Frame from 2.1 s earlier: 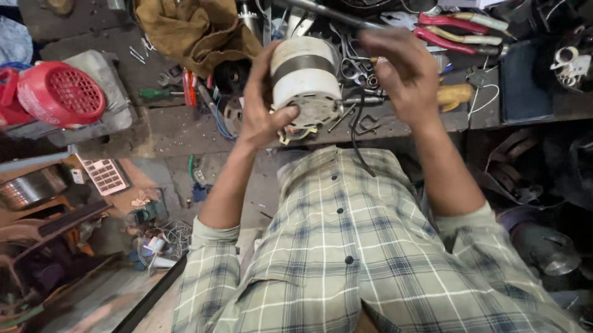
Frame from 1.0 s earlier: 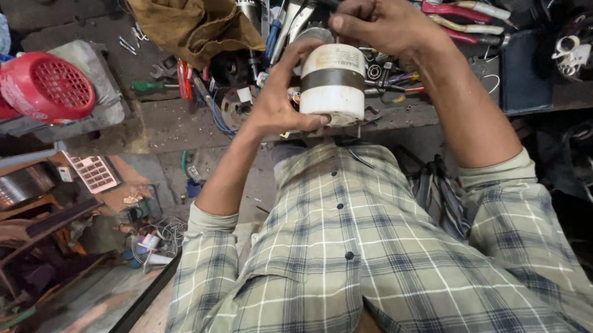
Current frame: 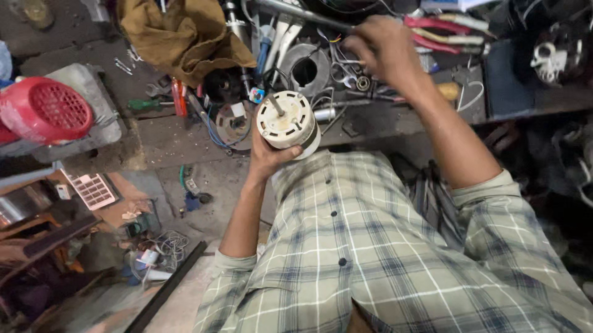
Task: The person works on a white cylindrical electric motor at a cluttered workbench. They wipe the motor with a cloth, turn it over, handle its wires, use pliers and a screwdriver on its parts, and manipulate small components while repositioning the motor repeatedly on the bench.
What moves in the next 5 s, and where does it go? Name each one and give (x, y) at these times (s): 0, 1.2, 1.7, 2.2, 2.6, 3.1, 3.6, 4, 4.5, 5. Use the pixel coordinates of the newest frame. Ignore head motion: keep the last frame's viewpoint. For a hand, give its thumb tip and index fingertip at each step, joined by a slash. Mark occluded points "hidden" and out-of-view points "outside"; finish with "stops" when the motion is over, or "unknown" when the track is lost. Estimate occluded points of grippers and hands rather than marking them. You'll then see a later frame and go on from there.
white cylindrical electric motor: (288, 125) (278, 101) (276, 104) (277, 103) (279, 104) (265, 102) (277, 100) (306, 89) (310, 88) (315, 73)
steel-handled hammer: (324, 20) (360, 118) (371, 111) (359, 122) (359, 123) (354, 71) (324, 19) (343, 37) stops
left hand: (301, 151)/(274, 101) (298, 126)/(255, 74) (296, 128)/(254, 76) (296, 127)/(257, 78) (297, 129)/(258, 77) (289, 127)/(244, 76) (267, 109)/(261, 75) (306, 98)/(276, 49) (324, 114)/(289, 58) (334, 89)/(295, 47)
right hand: (343, 53)/(342, 37) (398, 147)/(388, 117) (396, 139)/(390, 110) (394, 144)/(385, 118) (392, 148)/(381, 121) (377, 96)/(370, 71) (323, 39)/(314, 14) (332, 112)/(303, 48) (343, 100)/(338, 67) (391, 124)/(390, 116)

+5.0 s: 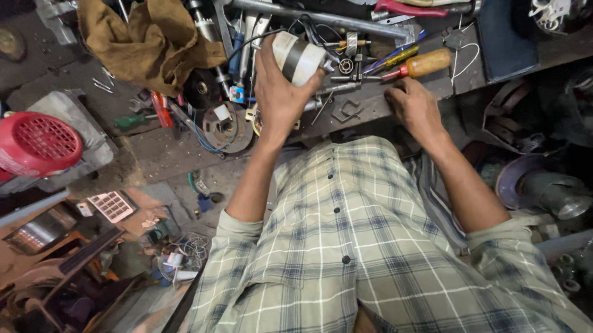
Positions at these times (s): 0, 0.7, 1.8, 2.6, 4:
oil bottle with red nozzle: (424, 64) (424, 64) (424, 64) (424, 64) (337, 40)
left hand: (321, 74)/(271, 34) (316, 62)/(264, 36) (319, 78)/(263, 30) (309, 86)/(263, 38) (312, 91)/(271, 32)
right hand: (389, 100)/(387, 91) (328, 60)/(329, 54) (328, 61)/(327, 50) (349, 81)/(346, 57) (365, 31)/(330, 28)

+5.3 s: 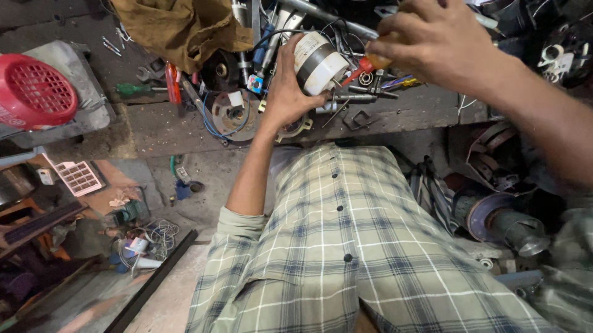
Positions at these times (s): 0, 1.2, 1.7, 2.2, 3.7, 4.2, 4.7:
oil bottle with red nozzle: (382, 57) (455, 93) stops
left hand: (325, 96)/(299, 32) (326, 90)/(284, 41) (330, 89)/(285, 40) (331, 88)/(286, 41) (336, 92)/(285, 51) (339, 94)/(287, 61) (337, 92)/(285, 59)
right hand: (404, 63)/(379, 46) (396, 122)/(392, 112) (344, 82)/(346, 77) (341, 87)/(346, 77) (341, 80)/(344, 86) (345, 89)/(345, 88) (346, 87)/(347, 82)

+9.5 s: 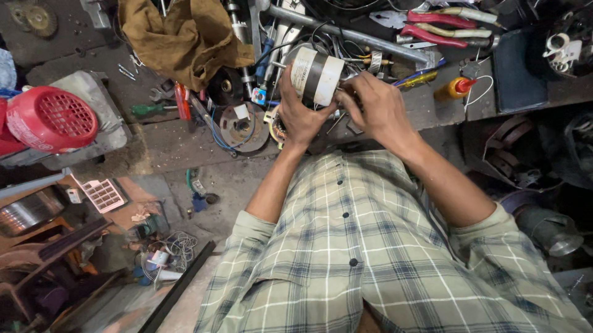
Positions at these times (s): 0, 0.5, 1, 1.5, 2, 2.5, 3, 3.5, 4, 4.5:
right hand: (344, 98)/(350, 89) (344, 99)/(348, 90) (342, 98)/(346, 95) (338, 94)/(339, 95) (334, 88)/(335, 93) (338, 87)/(344, 83) (348, 106)/(345, 90) (350, 103)/(346, 96) (344, 108)/(339, 88) (348, 103)/(344, 93)

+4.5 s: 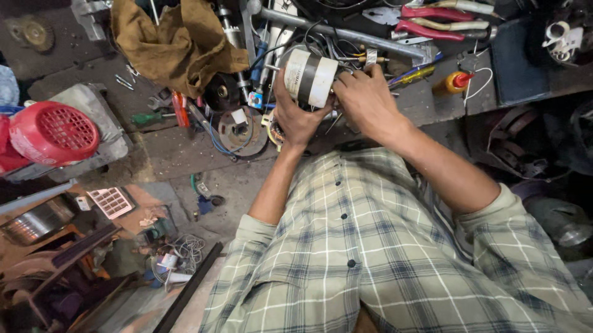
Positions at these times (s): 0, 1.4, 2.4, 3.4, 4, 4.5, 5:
white cylindrical electric motor: (309, 79) (308, 78) (314, 67) stops
brown cloth rag: (178, 45) (178, 45) (178, 45) (335, 93) (415, 96) (382, 114) (377, 137)
left hand: (334, 99)/(281, 69) (334, 99)/(280, 69) (315, 107)/(269, 65) (336, 114)/(315, 87) (416, 150)/(421, 120) (392, 145)/(389, 103) (375, 141)/(354, 88)
right hand: (344, 101)/(340, 92) (334, 89)/(333, 96) (335, 87)/(334, 96) (330, 135)/(334, 96) (486, 88)/(458, 32) (385, 140)/(383, 104) (382, 93)/(366, 75)

